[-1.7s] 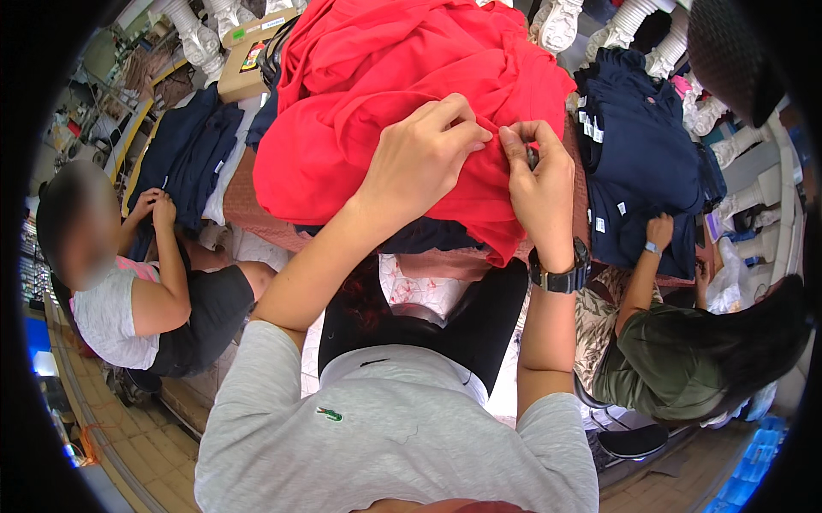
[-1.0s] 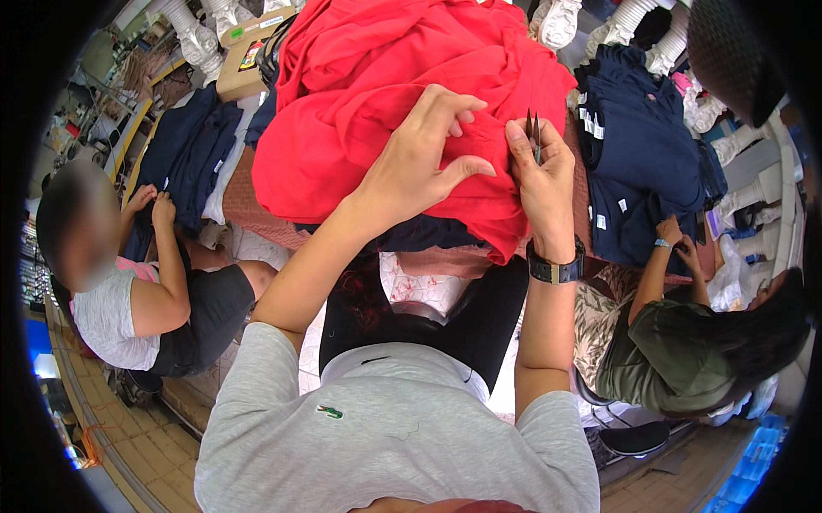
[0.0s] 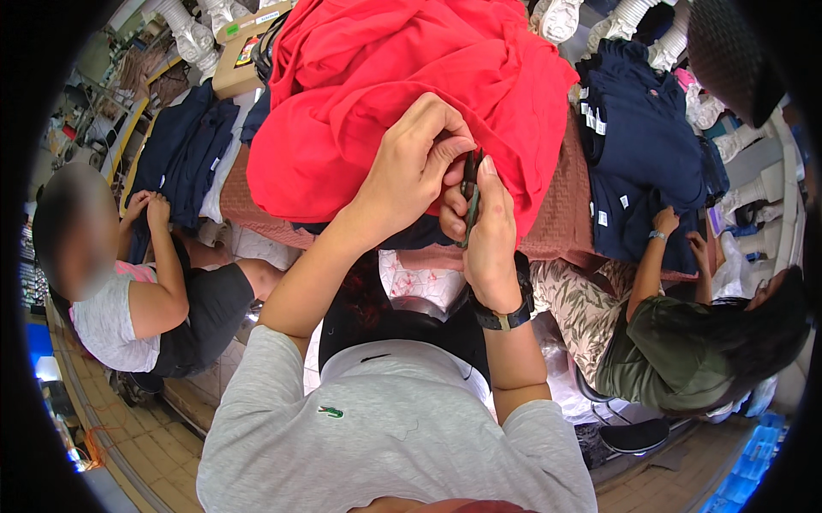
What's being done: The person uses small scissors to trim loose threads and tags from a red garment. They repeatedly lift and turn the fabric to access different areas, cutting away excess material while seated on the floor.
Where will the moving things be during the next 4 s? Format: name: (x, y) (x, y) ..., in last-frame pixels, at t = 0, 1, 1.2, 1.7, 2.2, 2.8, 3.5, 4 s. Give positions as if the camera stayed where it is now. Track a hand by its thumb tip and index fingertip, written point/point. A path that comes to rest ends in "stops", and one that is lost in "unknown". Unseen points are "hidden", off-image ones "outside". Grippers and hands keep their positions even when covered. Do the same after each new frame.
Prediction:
small black thread scissors: (471, 192) (466, 183) (467, 182) (545, 188) (577, 193) (570, 89) (614, 49) outside
red shirt: (401, 105) (400, 102) (397, 101) (414, 119) (410, 100) (402, 120) (403, 113) (366, 120)
left hand: (467, 141)/(457, 138) (457, 139)/(452, 146) (457, 143)/(452, 148) (430, 156)/(430, 120) (395, 146)/(386, 131) (276, 227)/(269, 189) (239, 74)/(252, 66) (228, 58)/(249, 36)
right hand: (491, 159)/(452, 179) (479, 156)/(448, 182) (476, 153)/(448, 180) (514, 157)/(523, 154) (538, 165)/(551, 168) (551, 77)/(555, 81) (586, 41)/(586, 40) outside

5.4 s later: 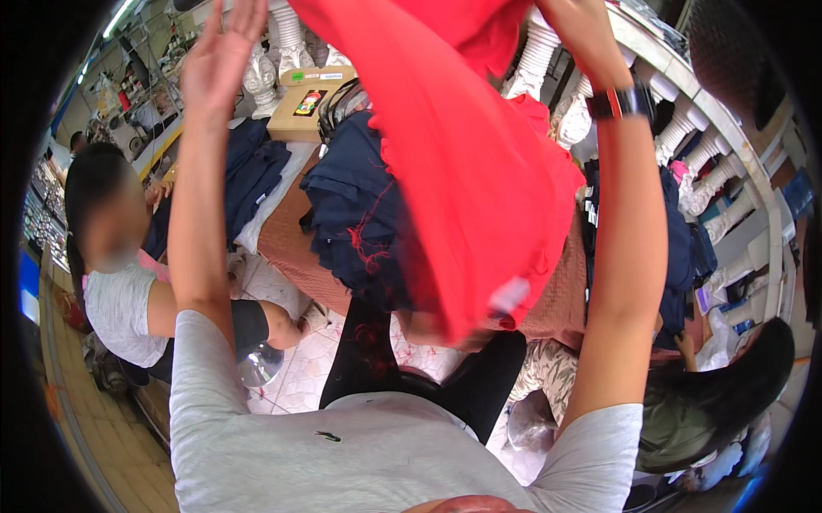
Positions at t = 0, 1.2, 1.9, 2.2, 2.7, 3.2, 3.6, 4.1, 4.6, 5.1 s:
small black thread scissors: hidden (647, 140) (684, 81) hidden hidden hidden (669, 63) (591, 156) (550, 271) (591, 196)
red shirt: (456, 128) (506, 125) (509, 79) (501, 57) (490, 67) (506, 59) (515, 55) (510, 109) stops
red shirt with black tag: hidden (496, 228) (496, 228) (496, 228) (496, 228) (496, 228) (496, 228) (496, 228) (493, 207) (489, 210)
left hand: (225, 18)/(259, 9) (316, 16)/(331, 17) outside unknown
right hand: outside (637, 91)/(637, 103) (669, 62)/(672, 69) unknown

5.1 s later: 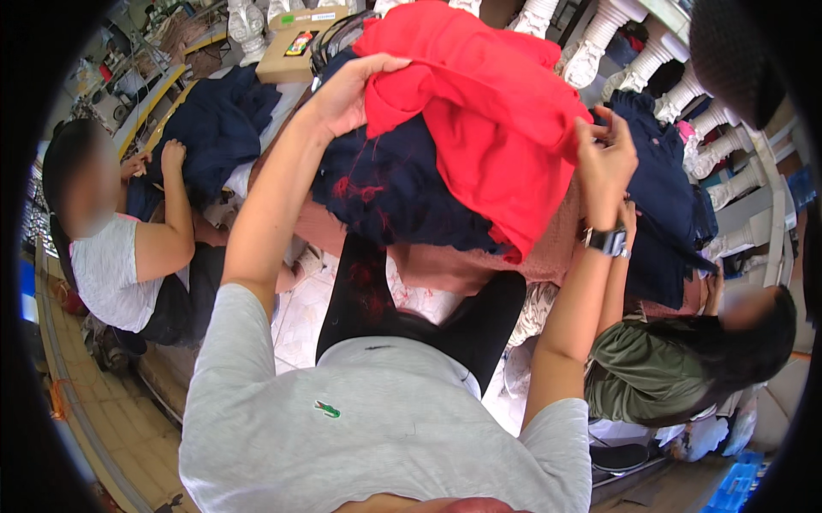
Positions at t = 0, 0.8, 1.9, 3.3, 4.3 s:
small black thread scissors: (601, 131) (526, 125) (466, 126) (626, 137) (567, 69)
red shirt with black tag: (495, 135) (487, 112) (493, 102) (498, 113) (478, 98)
left hand: (396, 69)/(418, 71) (447, 104)/(465, 87) (460, 89)/(465, 85) (368, 73)/(415, 39) (347, 48)/(350, 67)
right hand: (584, 123)/(594, 116) (507, 117)/(505, 106) (479, 98)/(455, 117) (601, 123)/(599, 124) (532, 60)/(538, 50)

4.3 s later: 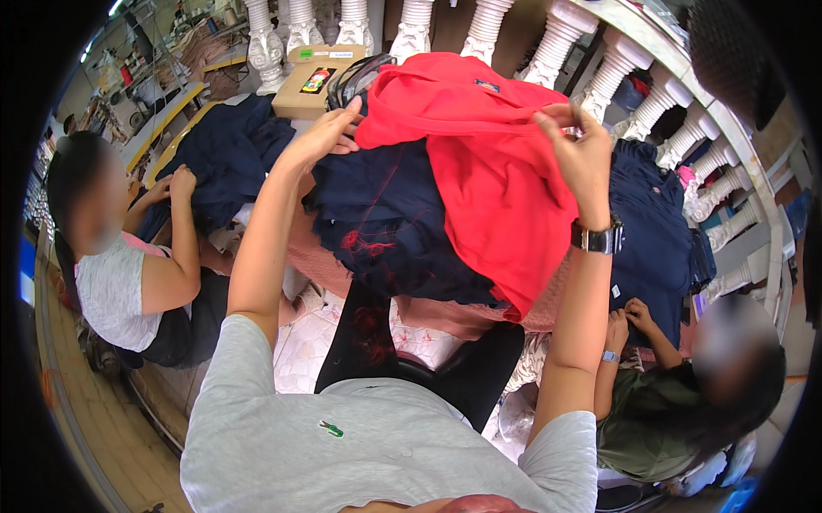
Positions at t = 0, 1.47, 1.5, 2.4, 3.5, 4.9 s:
small black thread scissors: (574, 131) (493, 262) (492, 263) (465, 251) (506, 235) (470, 252)
red shirt with black tag: (488, 160) (491, 169) (492, 171) (493, 176) (492, 165) (491, 179)
left hand: (363, 98)/(364, 115) (466, 232)/(457, 226) (465, 232)/(457, 227) (451, 223)/(452, 228) (443, 174)/(443, 179) (460, 231)/(462, 234)
right hand: (541, 122)/(548, 110) (458, 248)/(466, 230) (457, 250)/(466, 232) (476, 231)/(451, 256) (470, 227)/(478, 216) (481, 248)/(459, 267)

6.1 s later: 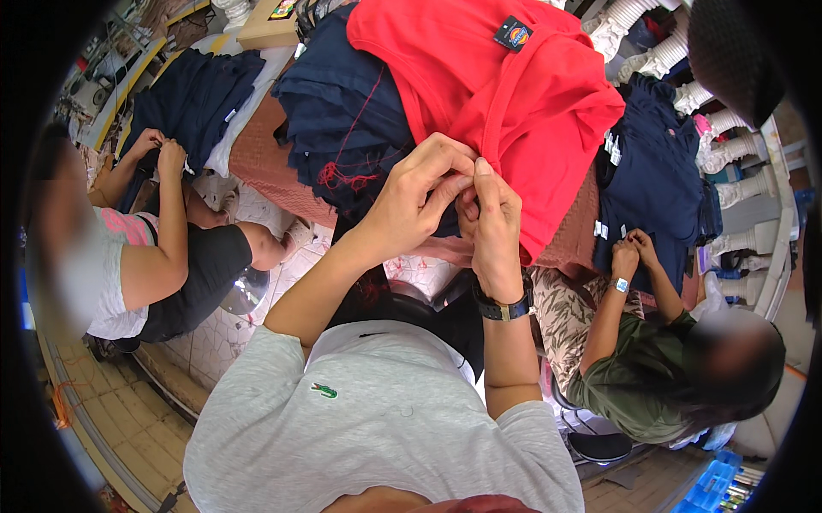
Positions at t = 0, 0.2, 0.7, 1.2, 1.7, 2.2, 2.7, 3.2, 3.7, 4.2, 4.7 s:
small black thread scissors: (477, 199) (509, 224) (524, 193) (527, 190) (508, 202) (520, 222) (442, 202) (504, 214) (487, 206) (428, 213) (467, 185)
left hand: (466, 180)/(467, 176) (443, 218)/(436, 204) (434, 180)/(420, 141) (434, 169)/(437, 122) (455, 172)/(441, 161) (425, 178)/(425, 184) (433, 197)/(423, 201) (420, 183)/(437, 164) (430, 180)/(425, 183) (420, 189)/(416, 189) (418, 196)/(413, 195)
right hand: (483, 165)/(464, 199) (501, 185)/(490, 207) (489, 175)/(505, 150) (487, 170)/(499, 140) (476, 179)/(493, 143) (493, 188)/(494, 181) (460, 180)/(435, 225) (474, 194)/(495, 162) (458, 184)/(460, 161) (442, 204)/(422, 233) (432, 191)/(422, 222)

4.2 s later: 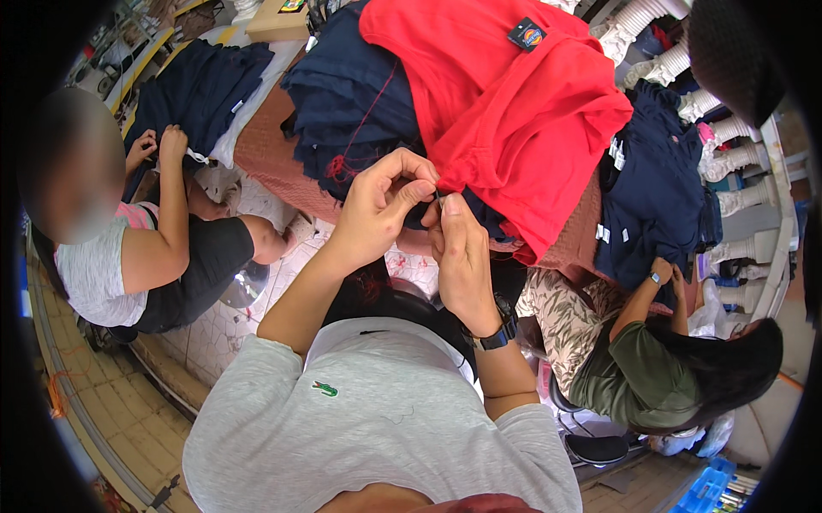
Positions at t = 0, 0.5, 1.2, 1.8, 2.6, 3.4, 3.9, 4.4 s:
small black thread scissors: (439, 208) (479, 182) (541, 143) (541, 100) (555, 107) (534, 121) (540, 125) (498, 181)
red shirt with black tag: (510, 103) (511, 104) (511, 86) (508, 63) (510, 70) (507, 71) (508, 72) (513, 81)
left hand: (432, 183)/(428, 183) (429, 191)/(425, 189) (410, 136)/(410, 127) (455, 98)/(444, 74) (471, 111)/(475, 82) (479, 112)/(477, 94) (488, 111)/(484, 101) (482, 125)/(474, 122)
right hand: (454, 199)/(431, 227) (444, 186)/(432, 217) (506, 135)/(502, 107) (503, 88)/(512, 75) (529, 96)/(516, 110) (512, 103)/(513, 113) (518, 106)/(517, 109) (510, 155)/(478, 184)

